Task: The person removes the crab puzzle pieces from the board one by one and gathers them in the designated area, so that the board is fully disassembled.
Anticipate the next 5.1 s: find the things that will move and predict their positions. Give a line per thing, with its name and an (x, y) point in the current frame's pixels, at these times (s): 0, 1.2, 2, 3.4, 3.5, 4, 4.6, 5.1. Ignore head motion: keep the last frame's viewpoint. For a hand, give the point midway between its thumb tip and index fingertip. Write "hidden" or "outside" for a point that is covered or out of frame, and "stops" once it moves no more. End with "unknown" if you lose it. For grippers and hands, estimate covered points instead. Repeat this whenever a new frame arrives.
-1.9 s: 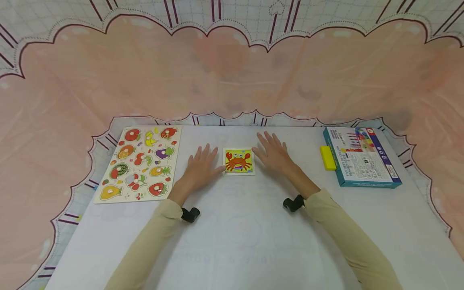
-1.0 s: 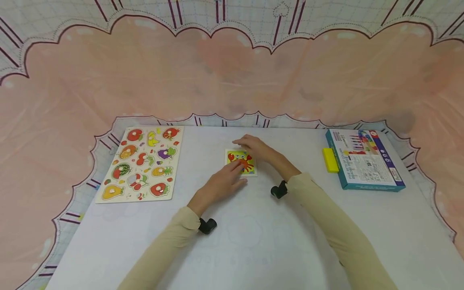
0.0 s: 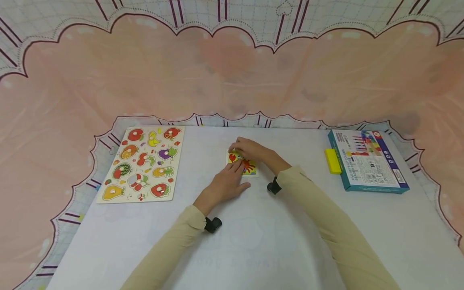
crab left-claw puzzle piece: (233, 156) (232, 156) (233, 156) (233, 152) (233, 152) (254, 149) (262, 156) (261, 157)
right hand: (227, 152) (224, 154) (226, 153) (226, 146) (226, 146) (247, 145) (254, 151) (253, 152)

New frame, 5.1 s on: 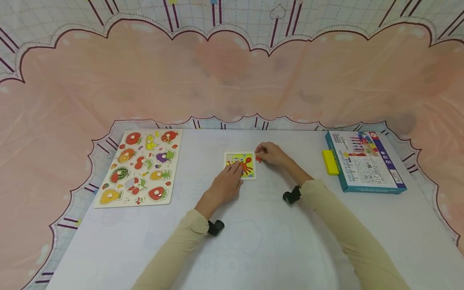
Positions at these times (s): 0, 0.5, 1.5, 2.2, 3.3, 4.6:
right hand: (251, 154) (252, 155) (253, 154) (250, 149) (233, 154) (231, 157)

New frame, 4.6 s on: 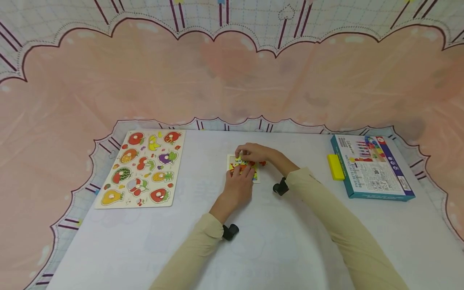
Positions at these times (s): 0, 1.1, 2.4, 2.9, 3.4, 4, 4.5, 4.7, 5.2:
crab eyes puzzle piece: (241, 160) (253, 151) (273, 160) (272, 160) (271, 160) hidden hidden hidden hidden
right hand: (234, 159) (248, 147) (268, 156) (268, 157) (268, 157) (255, 154) (243, 155) stops

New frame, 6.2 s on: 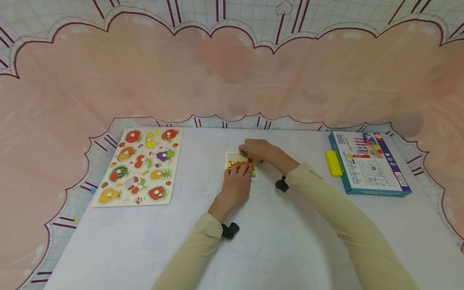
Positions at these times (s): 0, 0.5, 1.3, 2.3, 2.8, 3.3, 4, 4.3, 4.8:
crab right-claw puzzle piece: (250, 160) (251, 159) (266, 149) (286, 159) stops
right hand: (240, 156) (240, 155) (257, 144) (278, 155) (279, 157) (273, 151) (233, 157) (229, 159) (229, 160)

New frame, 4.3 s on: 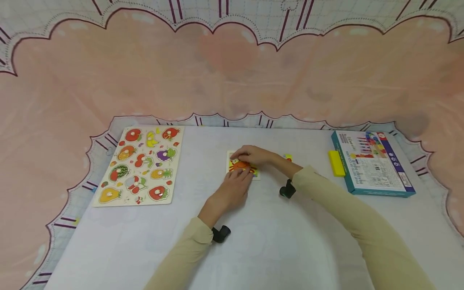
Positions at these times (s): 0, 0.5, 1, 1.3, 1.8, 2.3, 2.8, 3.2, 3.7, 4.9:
crab legs puzzle piece: (233, 163) (233, 164) (234, 164) (234, 164) (234, 164) (235, 163) (242, 152) (261, 161) (265, 166) (265, 166)
right hand: (230, 159) (230, 160) (230, 159) (230, 160) (228, 161) (229, 161) (238, 149) (256, 159) (260, 165) (258, 166)

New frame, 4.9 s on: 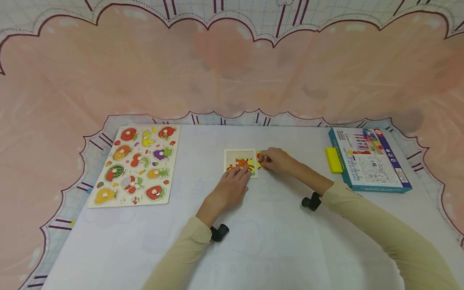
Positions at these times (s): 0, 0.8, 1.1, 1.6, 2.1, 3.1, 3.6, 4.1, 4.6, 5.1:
orange crab body puzzle piece: (241, 162) (241, 162) (241, 162) (241, 162) (242, 162) (241, 161) (243, 157) (249, 153) (250, 153) (260, 154)
right hand: (256, 164) (253, 163) (243, 156) (236, 156) (236, 156) (235, 157) (237, 151) (243, 148) (244, 149) (254, 149)

